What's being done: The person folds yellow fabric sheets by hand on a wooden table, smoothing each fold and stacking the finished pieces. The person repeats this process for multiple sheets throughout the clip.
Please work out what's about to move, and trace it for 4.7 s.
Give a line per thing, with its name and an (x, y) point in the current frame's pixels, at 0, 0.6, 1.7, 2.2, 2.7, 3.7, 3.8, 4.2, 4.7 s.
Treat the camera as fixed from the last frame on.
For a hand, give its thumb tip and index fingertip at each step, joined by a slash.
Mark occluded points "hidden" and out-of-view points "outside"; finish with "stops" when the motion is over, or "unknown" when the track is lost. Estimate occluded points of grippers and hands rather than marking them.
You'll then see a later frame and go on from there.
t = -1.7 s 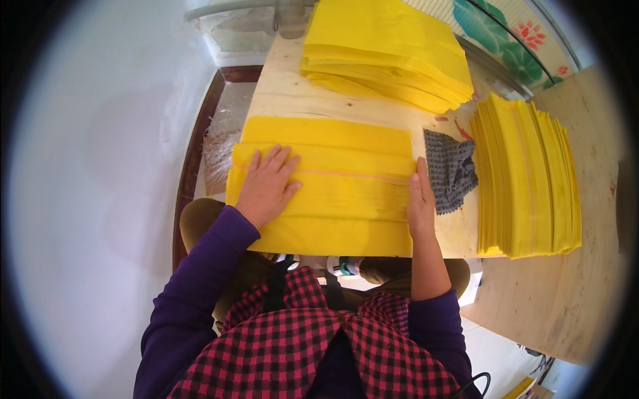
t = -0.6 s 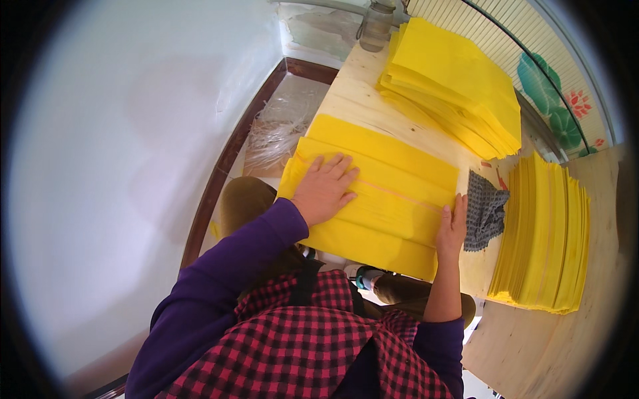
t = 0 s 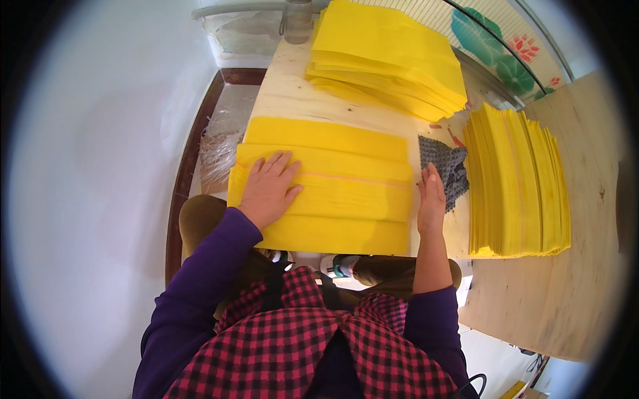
left hand: (297, 187)/(296, 163) (298, 190)/(296, 166) (312, 174)/(304, 146) (303, 176)/(298, 150) (281, 174)/(265, 146) (311, 170)/(296, 142) (295, 168)/(277, 139) (291, 168)/(271, 139) unknown
right hand: (433, 175)/(431, 164) (402, 175)/(410, 157) (332, 188)/(348, 157) (323, 185)/(340, 156) (334, 185)/(357, 157) (342, 183)/(361, 158) (343, 184)/(361, 158) (296, 185)/(314, 154) (363, 181)/(387, 159)

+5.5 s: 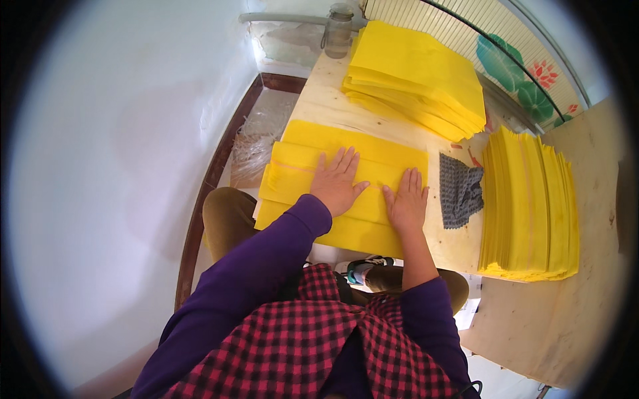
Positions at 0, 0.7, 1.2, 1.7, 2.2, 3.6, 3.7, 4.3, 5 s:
folded yellow fabric bundle with pink stripe: (346, 187) (332, 182) (328, 177) (419, 104) (436, 120) (365, 166) (360, 173) (353, 191) (352, 193)
left hand: (357, 181)/(347, 150) (285, 162)/(271, 141) (271, 155)/(248, 131) (402, 114)/(397, 76) (412, 134)/(412, 118) (340, 219)/(351, 214) (336, 224)/(348, 220) (335, 239)/(345, 233) (333, 244)/(342, 237)

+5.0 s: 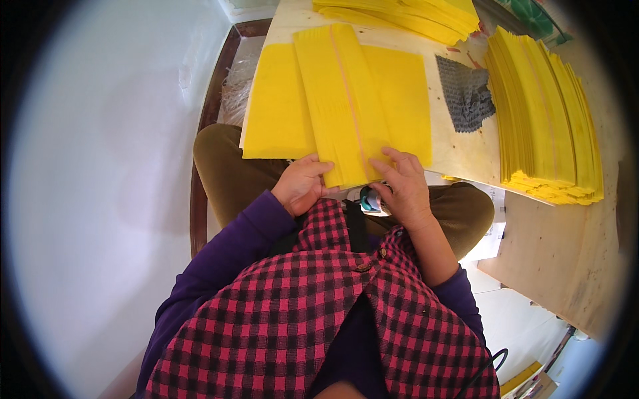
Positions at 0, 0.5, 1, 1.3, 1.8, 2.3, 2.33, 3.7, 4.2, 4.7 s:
right hand: (379, 185)/(375, 160) (373, 179)/(371, 173) (369, 181)/(370, 174) (382, 172)/(387, 157) (371, 180)/(375, 159) (359, 186)/(363, 163) (358, 186)/(362, 164) (355, 175)/(358, 173) (353, 178)/(357, 174) (398, 165)/(398, 162)

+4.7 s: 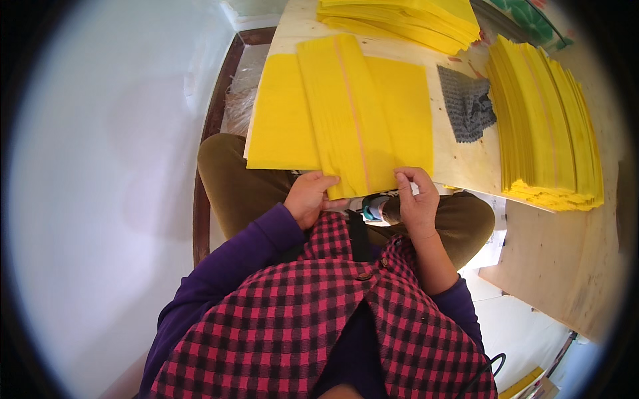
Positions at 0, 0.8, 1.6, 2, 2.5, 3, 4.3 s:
folded yellow fabric bundle with pink stripe: (346, 113) (347, 114) (347, 118) (346, 121) (343, 126) (347, 127) (437, 146)
left hand: (336, 177)/(343, 175) (336, 177)/(345, 175) (398, 134)/(397, 104) (374, 91)/(359, 66) (359, 64)/(346, 44) (336, 50)/(325, 26) (368, 87)/(344, 59)
right hand: (400, 176)/(399, 173) (383, 176)/(370, 179) (378, 184)/(370, 188) (375, 187)/(368, 194) (372, 191)/(362, 197) (377, 192)/(368, 190) (505, 224)/(519, 204)

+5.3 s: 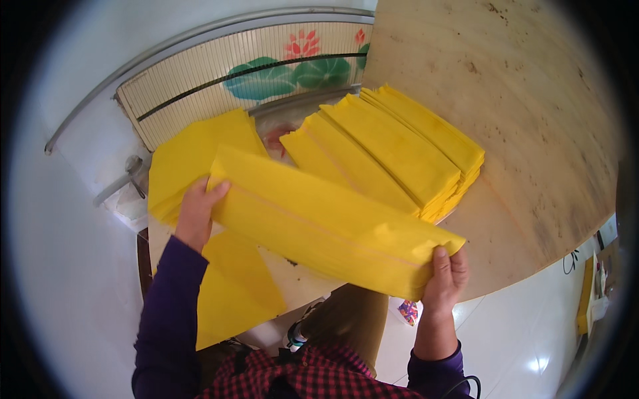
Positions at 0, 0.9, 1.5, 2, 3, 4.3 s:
folded yellow fabric bundle with pink stripe: (324, 229) (409, 154) (374, 135) stops
flat yellow fabric sheet: (228, 286) (228, 286) (228, 286) (228, 286) (217, 287) (215, 290)
left hand: (225, 182)/(230, 176) (355, 101)/(348, 101) (336, 90)/(334, 82) (152, 282)/(143, 275) (175, 311)/(166, 302) (175, 314)/(165, 305)
right hand: (440, 249)/(435, 235) (463, 180)/(459, 177) (483, 192)/(479, 181) (318, 295)/(317, 287) (273, 284)/(282, 266) (265, 281)/(278, 265)

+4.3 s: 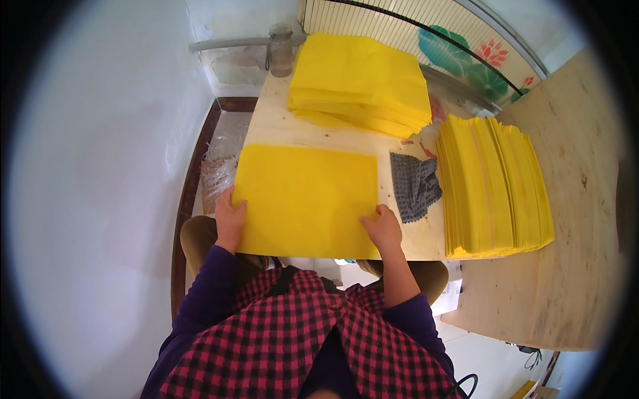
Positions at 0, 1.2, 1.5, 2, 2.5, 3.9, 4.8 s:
right hand: (362, 219)/(377, 210) (353, 100)/(356, 89) (341, 99)/(346, 85) (344, 114)/(350, 94) (360, 171)/(365, 157) (360, 176)/(366, 156) (362, 172)/(367, 164)

